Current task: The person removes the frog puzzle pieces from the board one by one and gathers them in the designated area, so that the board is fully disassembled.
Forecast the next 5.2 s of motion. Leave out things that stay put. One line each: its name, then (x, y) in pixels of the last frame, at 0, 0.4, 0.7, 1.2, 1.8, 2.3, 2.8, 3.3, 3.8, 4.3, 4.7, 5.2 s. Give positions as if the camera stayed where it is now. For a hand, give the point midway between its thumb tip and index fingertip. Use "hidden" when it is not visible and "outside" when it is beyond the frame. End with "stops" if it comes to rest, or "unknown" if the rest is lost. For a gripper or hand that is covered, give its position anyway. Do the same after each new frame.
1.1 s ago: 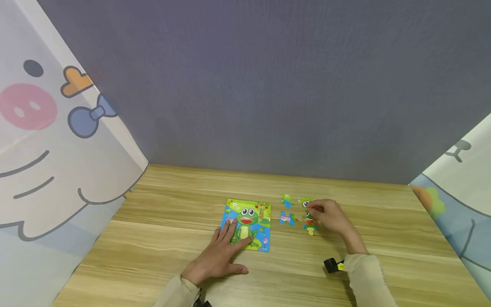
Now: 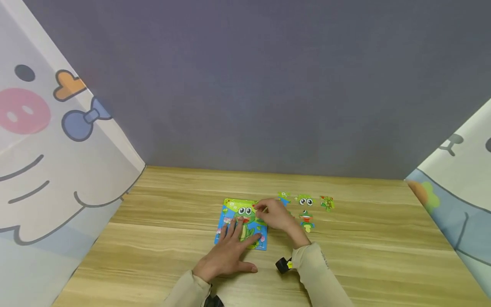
blue and green puzzle edge piece: (259, 224) (255, 225) (256, 224) (256, 224) (257, 224) (265, 218) (299, 212) (322, 216) (330, 222) stops
right hand: (255, 215) (252, 221) (250, 226) (252, 224) (258, 220) (268, 212) (304, 206) (327, 210) (334, 217) (335, 218) (336, 216) (339, 213)

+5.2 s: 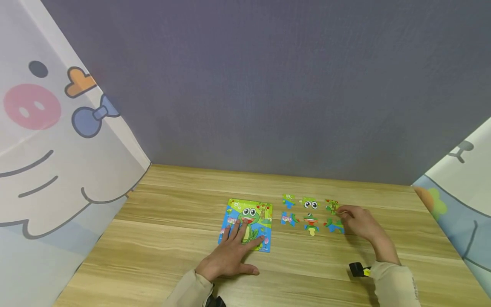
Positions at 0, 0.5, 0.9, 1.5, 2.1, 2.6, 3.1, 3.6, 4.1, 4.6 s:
blue corner puzzle piece with lily pad: (226, 235) (226, 235) (226, 235) (226, 235) (231, 235) (231, 235) (231, 234) (241, 228) (267, 225) (280, 232)
right hand: (344, 216) (333, 214) (296, 211) (241, 226) (232, 239) (233, 238) (234, 233) (245, 222) (274, 224) (288, 233)

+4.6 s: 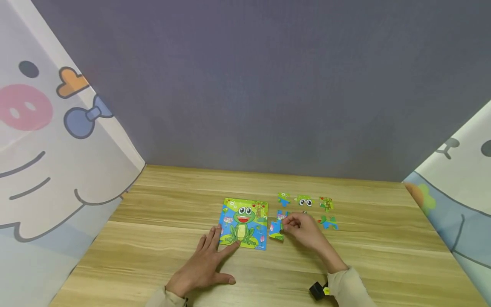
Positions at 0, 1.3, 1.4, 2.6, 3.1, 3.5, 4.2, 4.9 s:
blue corner puzzle piece with lily pad: (276, 230) (283, 239) stops
frog belly and legs puzzle piece: (242, 236) (242, 236) (242, 236) (242, 236) (241, 236) (241, 236) (242, 235) (248, 228)
right hand: (284, 231) (291, 238) (291, 238) (246, 230) (244, 237) (244, 238) (245, 235) (254, 226)

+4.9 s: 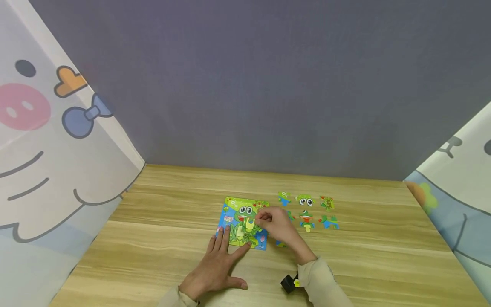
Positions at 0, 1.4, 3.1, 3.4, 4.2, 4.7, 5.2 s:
frog belly and legs puzzle piece: (248, 228) (310, 243) stops
right hand: (254, 226) (317, 243) (300, 232) (280, 226) (258, 232) stops

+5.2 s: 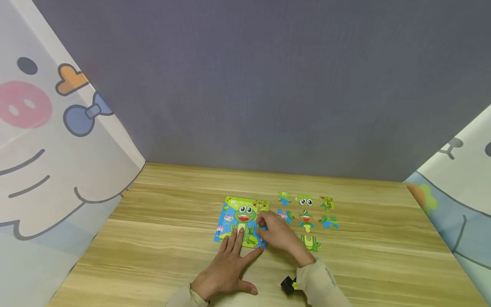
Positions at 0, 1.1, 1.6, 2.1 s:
blue corner puzzle piece with pink lotus: (258, 238) (318, 221) (340, 245) hidden
right hand: (255, 233) (322, 217) (345, 240) unknown

